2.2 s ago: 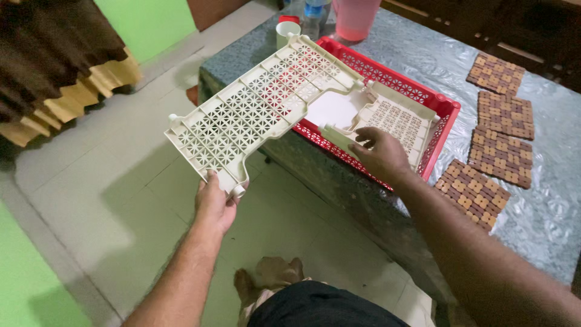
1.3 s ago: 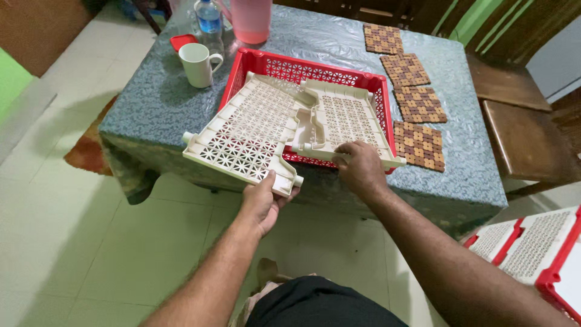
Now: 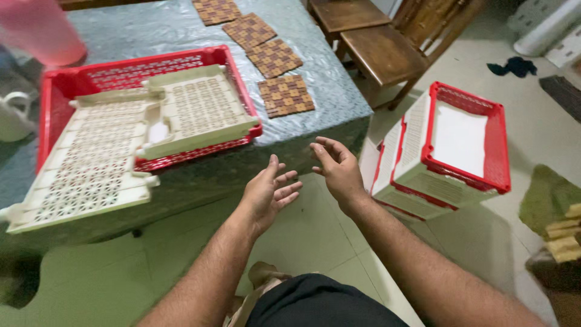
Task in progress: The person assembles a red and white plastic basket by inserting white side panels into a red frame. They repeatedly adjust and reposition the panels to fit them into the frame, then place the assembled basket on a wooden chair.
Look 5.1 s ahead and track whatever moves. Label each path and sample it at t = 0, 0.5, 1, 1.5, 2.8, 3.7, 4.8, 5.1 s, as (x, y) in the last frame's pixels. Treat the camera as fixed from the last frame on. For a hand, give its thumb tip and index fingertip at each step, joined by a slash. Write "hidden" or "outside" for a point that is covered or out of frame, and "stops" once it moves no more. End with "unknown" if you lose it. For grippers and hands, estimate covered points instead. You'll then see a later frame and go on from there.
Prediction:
red and white tiered plastic basket rack: (440, 150) (440, 150) (440, 150) (472, 148) (421, 143) (411, 132) (421, 125) (446, 88)
left hand: (272, 158)/(283, 165) (381, 142)/(378, 154) (459, 132)/(452, 143) (468, 150)/(456, 162) (424, 172)/(422, 176) (400, 144)/(391, 147) (401, 121)/(392, 118) (420, 53)/(409, 52)
right hand: (319, 148)/(316, 140) (439, 152)/(433, 149) (530, 155)/(518, 155) (544, 188)/(533, 189) (464, 183)/(464, 189) (480, 126)/(482, 123) (504, 104)/(502, 105) (552, 77)/(548, 82)

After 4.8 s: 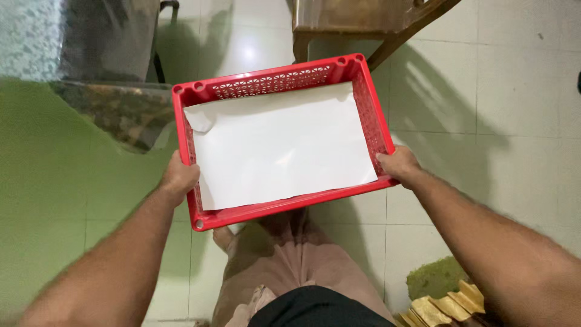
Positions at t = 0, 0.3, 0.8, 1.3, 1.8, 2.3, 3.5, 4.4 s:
red and white tiered plastic basket rack: (283, 145) (328, 98) outside outside outside outside outside outside
wooden chair with carved back: (363, 18) (363, 18) (363, 18) (363, 18) (363, 18) (363, 18) (507, 86) (539, 85)
left hand: (196, 166)/(193, 153) (221, 54)/(211, 43) outside unknown
right hand: (378, 156)/(381, 152) (437, 148)/(436, 149) outside outside outside outside outside outside

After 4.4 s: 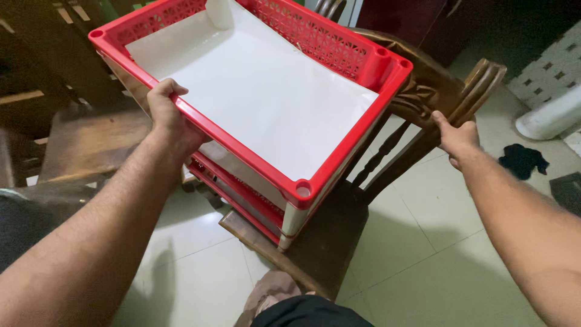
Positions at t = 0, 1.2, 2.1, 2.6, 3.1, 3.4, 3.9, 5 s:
red and white tiered plastic basket rack: (254, 114) (240, 110) (240, 109) (215, 110) (220, 117) (229, 115) (241, 112) (264, 114)
wooden chair with carved back: (368, 186) (358, 162) (342, 216) stops
left hand: (186, 87)/(204, 85) (172, 87)/(186, 83) (169, 88)/(192, 76) (130, 82)/(138, 101) (263, 170)/(238, 140) (324, 165)/(306, 159) (333, 175)/(319, 167) (345, 180)/(334, 167)
right hand: (435, 116)/(446, 130) (414, 77)/(438, 75) (292, 114)/(316, 111) (258, 114)/(304, 75) (268, 177)/(280, 163) (289, 167)/(300, 153) (297, 169)/(309, 150) (307, 176)/(314, 155)

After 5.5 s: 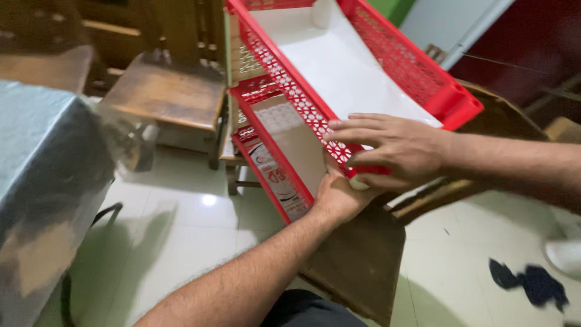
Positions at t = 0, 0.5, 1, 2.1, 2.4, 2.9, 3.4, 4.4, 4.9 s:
red and white tiered plastic basket rack: (331, 104) (291, 107) (294, 99) (292, 93) (289, 84) (276, 110) (263, 113) (265, 122) (279, 119)
left hand: (385, 186)/(344, 154) (240, 152)/(268, 167) (244, 153)/(256, 174) (251, 107)/(257, 119) (259, 109)/(266, 122) (195, 104)/(211, 125) (141, 87)/(156, 104) (176, 49)/(172, 43) (194, 52)/(199, 52)
right hand: (364, 183)/(346, 160) (261, 167)/(269, 151) (263, 171)/(267, 145) (339, 56)/(367, 25) (362, 42)/(362, 30) (244, 58)/(255, 27) (155, 34)/(167, 13) (153, 39)/(157, 29) (171, 50)/(194, 39)

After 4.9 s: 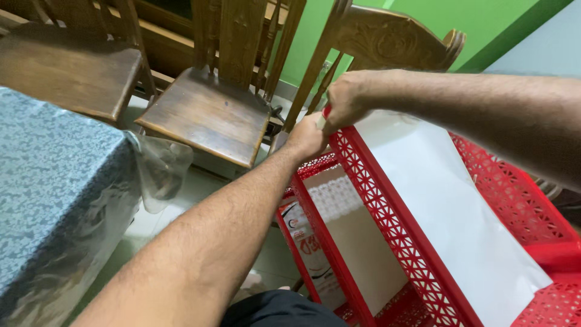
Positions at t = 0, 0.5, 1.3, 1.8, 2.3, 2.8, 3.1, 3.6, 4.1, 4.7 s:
red and white tiered plastic basket rack: (418, 218) (427, 218) (410, 209) (413, 209) (412, 206) (410, 201) (426, 201) (427, 196) (417, 196) (372, 149)
left hand: (333, 125)/(332, 122) (336, 134)/(335, 135) (317, 130)/(321, 138) (303, 128)/(302, 141) (303, 137)/(309, 139) (313, 157)/(292, 127) (347, 159)/(327, 136) (360, 119)/(316, 103) (345, 94)/(338, 89) (292, 36)/(285, 33)
right hand: (327, 130)/(349, 120) (337, 139)/(345, 122) (325, 141)/(344, 126) (332, 140)/(355, 124) (305, 122)/(331, 115) (351, 138)/(359, 84) (411, 174)/(425, 133) (533, 209)/(580, 227) (522, 278)/(506, 254) (480, 200)/(467, 190)

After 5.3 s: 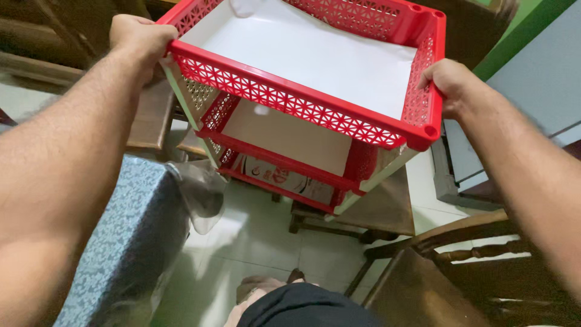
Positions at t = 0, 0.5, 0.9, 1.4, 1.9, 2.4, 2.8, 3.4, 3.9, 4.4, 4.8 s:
red and white tiered plastic basket rack: (300, 95) (296, 80) (301, 79) (302, 77) (308, 74) (312, 59) (307, 52) (312, 59) (304, 68) (302, 69) (312, 67)
left hand: (172, 38)/(167, 35) (167, 17)/(162, 18) (168, 28)/(179, 19) (174, 25)/(184, 17) (185, 19)/(190, 12) outside (383, 104)/(387, 68) (424, 119)/(420, 97) (399, 138)/(387, 126) (399, 129)/(391, 125) (410, 119)/(398, 118)
right hand: (419, 82)/(406, 73) (422, 77)/(414, 72) (426, 86)/(419, 84) (430, 85)/(424, 83) (437, 65)/(432, 66) (454, 49)/(434, 54) (428, 122)/(440, 93) (405, 119)/(424, 93) (411, 113)/(423, 93) (411, 113)/(421, 97) (419, 118)/(424, 80)

